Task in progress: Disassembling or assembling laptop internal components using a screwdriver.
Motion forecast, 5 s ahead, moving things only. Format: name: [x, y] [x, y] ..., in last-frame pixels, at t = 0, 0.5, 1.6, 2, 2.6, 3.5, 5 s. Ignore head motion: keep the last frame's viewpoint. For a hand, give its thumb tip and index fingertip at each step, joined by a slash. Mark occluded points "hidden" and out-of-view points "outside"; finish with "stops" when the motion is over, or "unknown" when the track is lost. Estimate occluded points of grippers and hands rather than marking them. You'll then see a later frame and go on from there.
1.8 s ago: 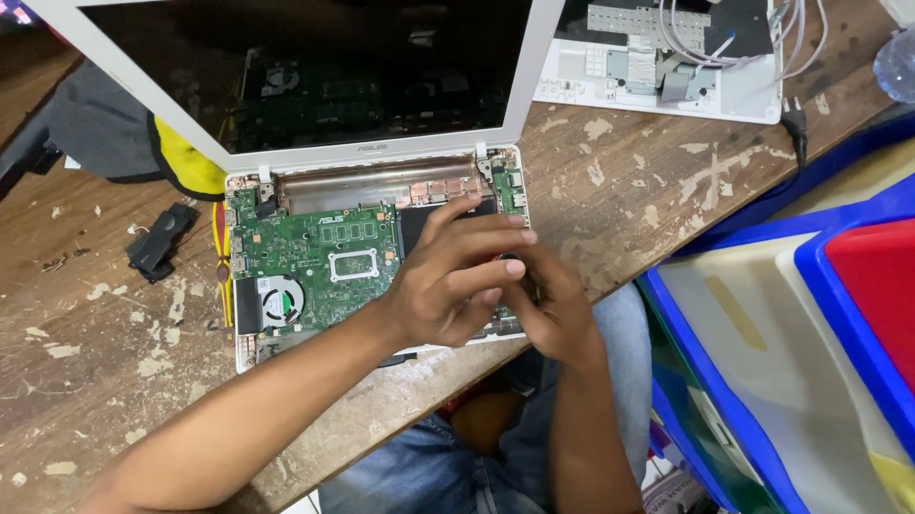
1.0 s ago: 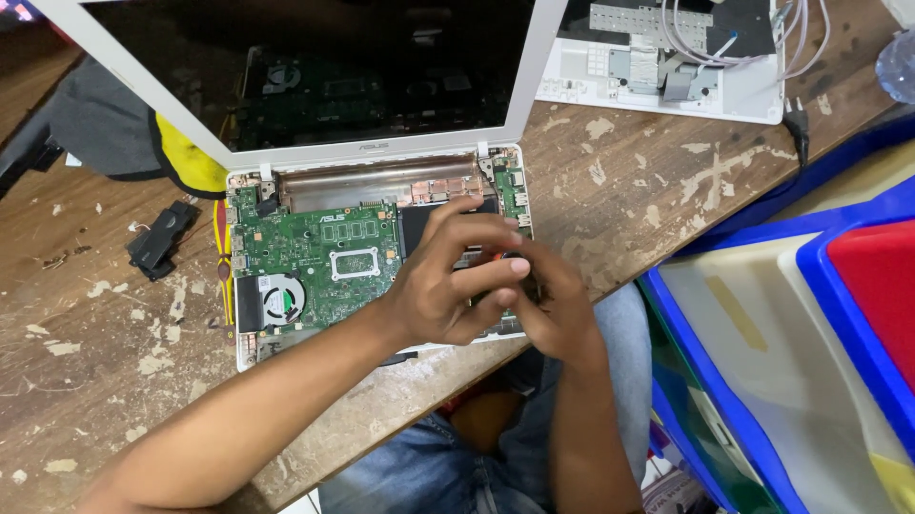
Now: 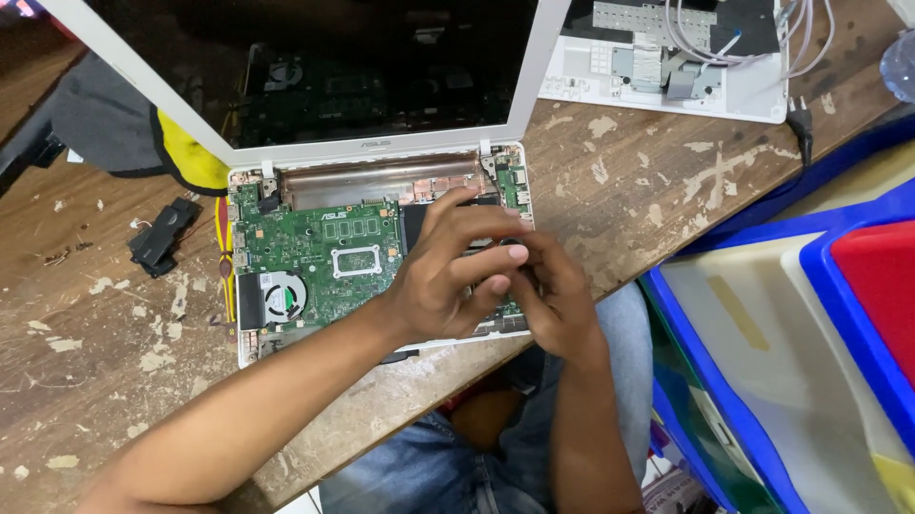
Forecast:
left hand: [511, 283]/[527, 255] [500, 266]/[528, 236] [506, 262]/[533, 231] [512, 273]/[525, 234] [513, 268]/[530, 251] [505, 279]/[527, 251] [529, 271]/[499, 246]
right hand: [510, 271]/[505, 238] [511, 266]/[502, 242] [500, 271]/[500, 250] [508, 262]/[498, 246] [506, 275]/[500, 257] [495, 280]/[499, 245] [491, 264]/[498, 263]

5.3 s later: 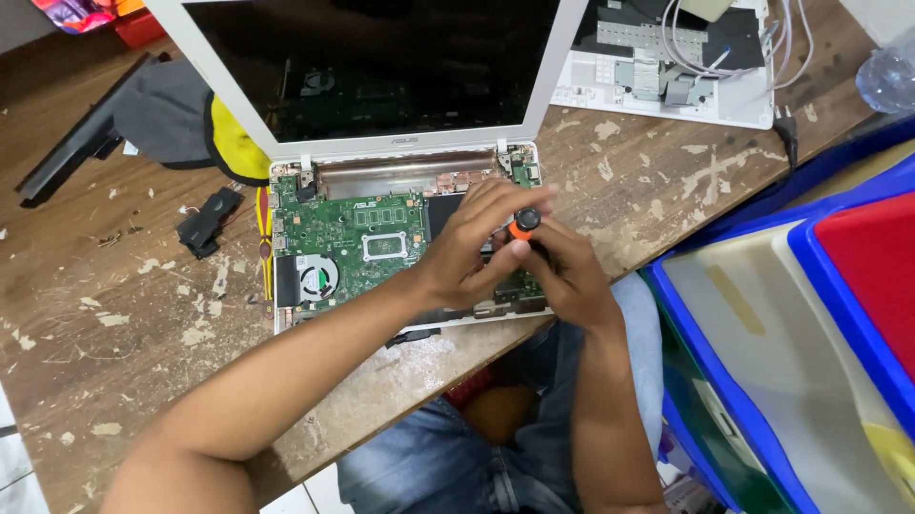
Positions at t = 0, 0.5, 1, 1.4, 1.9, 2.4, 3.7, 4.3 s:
left hand: [530, 243]/[553, 192] [548, 248]/[536, 220] [542, 240]/[541, 216] [520, 233]/[544, 216] [524, 237]/[542, 219] [540, 249]/[541, 225] [520, 238]/[552, 205] [542, 250]/[539, 217]
right hand: [516, 245]/[503, 248] [504, 242]/[510, 242] [497, 243]/[501, 235] [508, 251]/[504, 241] [503, 247]/[501, 235] [511, 249]/[512, 240] [509, 254]/[500, 242] [515, 249]/[505, 238]

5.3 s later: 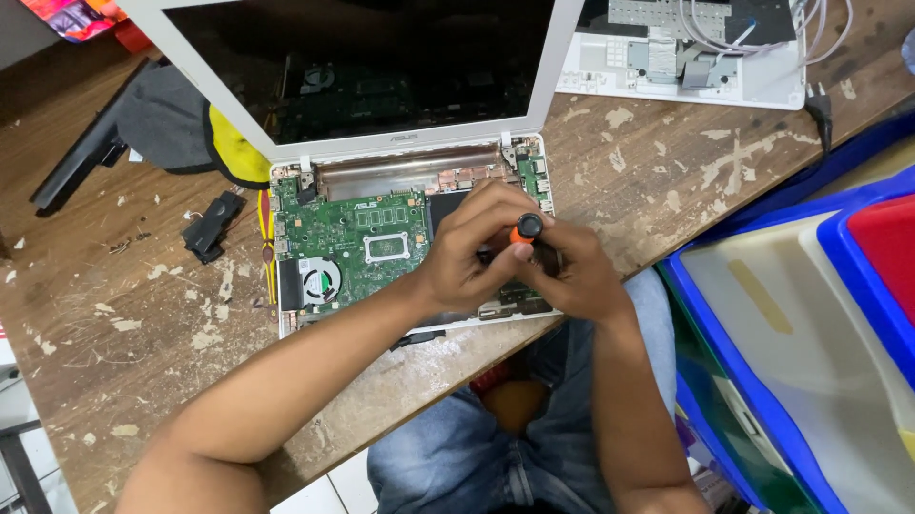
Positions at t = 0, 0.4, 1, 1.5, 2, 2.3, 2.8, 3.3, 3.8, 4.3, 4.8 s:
left hand: [530, 244]/[547, 227] [516, 254]/[551, 222] [531, 255]/[552, 226] [543, 260]/[548, 228] [547, 255]/[550, 229] [507, 247]/[552, 217] [537, 253]/[548, 225] [541, 255]/[551, 224] [524, 244]/[547, 223] [510, 242]/[549, 223] [522, 258]/[550, 232]

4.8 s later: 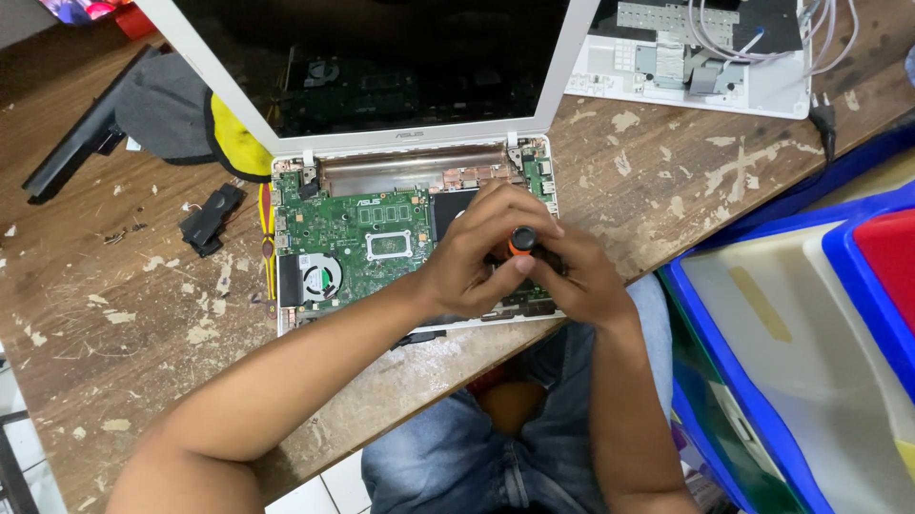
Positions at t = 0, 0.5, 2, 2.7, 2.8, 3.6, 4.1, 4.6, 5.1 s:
orange and black screwdriver: [519, 246] [526, 242] [536, 242] [528, 239] [526, 237] [535, 241] [535, 243] [536, 236] [528, 233]
left hand: [531, 261]/[559, 234] [542, 263]/[559, 233] [558, 262]/[551, 232] [548, 265]/[557, 227] [534, 249]/[558, 228] [552, 256]/[552, 224] [554, 258]/[552, 228] [549, 253]/[553, 224] [527, 245]/[554, 224]
right hand: [520, 260]/[511, 248] [517, 259]/[513, 253] [519, 260]/[524, 242] [516, 261]/[509, 236] [516, 254]/[513, 241] [527, 255]/[522, 242] [520, 253]/[531, 246] [517, 254]/[511, 246] [523, 250]/[519, 250]

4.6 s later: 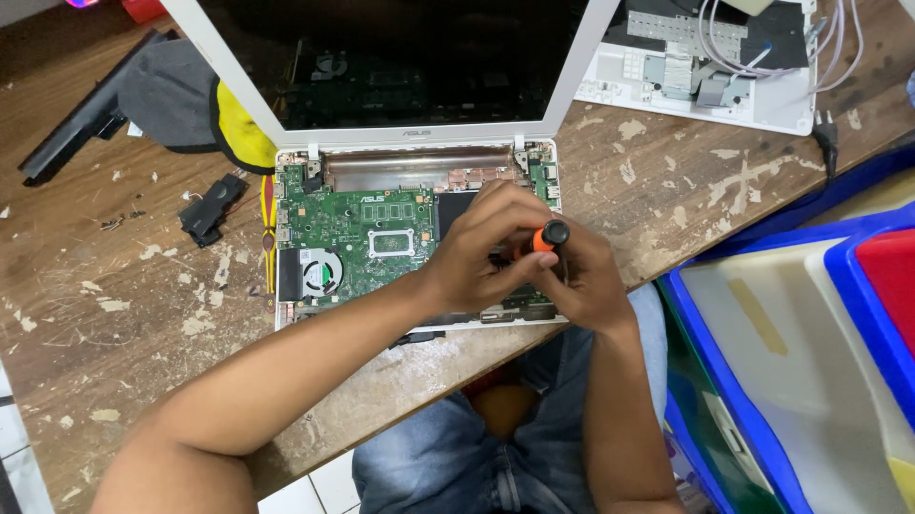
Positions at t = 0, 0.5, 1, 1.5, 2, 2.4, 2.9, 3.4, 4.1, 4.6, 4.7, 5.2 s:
orange and black screwdriver: [543, 240] [536, 237] [536, 238] [537, 236] [544, 232] [544, 231] [545, 220] [543, 217] [536, 230] [531, 238] [540, 240] [545, 238]
left hand: [557, 257]/[562, 229] [536, 249]/[563, 228] [548, 260]/[564, 228] [541, 252]/[564, 225] [549, 244]/[562, 207] [270, 196]/[291, 187] [102, 34]/[80, 5] outside/[20, 43] [541, 237]/[567, 214] [528, 247]/[547, 215] [529, 244]/[550, 215] [528, 249]/[558, 220]
right hand: [523, 258]/[516, 249] [529, 253]/[524, 253] [532, 255]/[526, 253] [524, 250]/[517, 242] [522, 248]/[536, 222] [524, 255]/[579, 202] [525, 249]/[587, 200] [522, 248]/[586, 189] [532, 246]/[539, 250] [537, 256]/[531, 242] [538, 258]/[532, 239] [533, 263]/[528, 250]

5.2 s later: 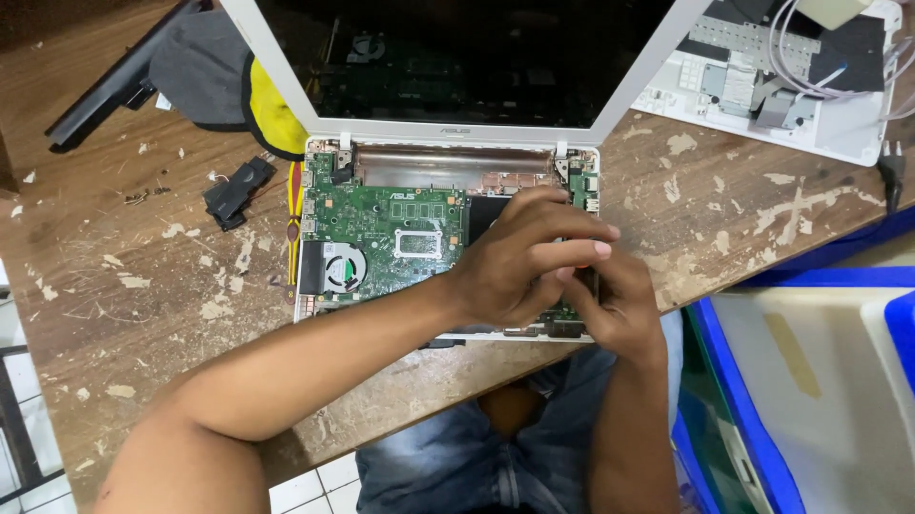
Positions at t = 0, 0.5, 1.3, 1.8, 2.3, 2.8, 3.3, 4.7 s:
orange and black screwdriver: [586, 260] [581, 258] [588, 262] [583, 262] [580, 257] [571, 265] [573, 259] [571, 249]
left hand: [571, 275]/[609, 249] [575, 280]/[608, 253] [591, 285]/[607, 264] [593, 286]/[605, 264] [594, 287]/[608, 263] [593, 282]/[598, 249] [594, 276]/[600, 244] [594, 269]/[600, 228]
right hand: [566, 280]/[562, 266] [569, 273]/[561, 259] [568, 277]/[567, 255] [566, 276]/[566, 256] [574, 278]/[566, 247] [565, 270]/[562, 257] [556, 270]/[559, 260] [545, 273]/[554, 266]

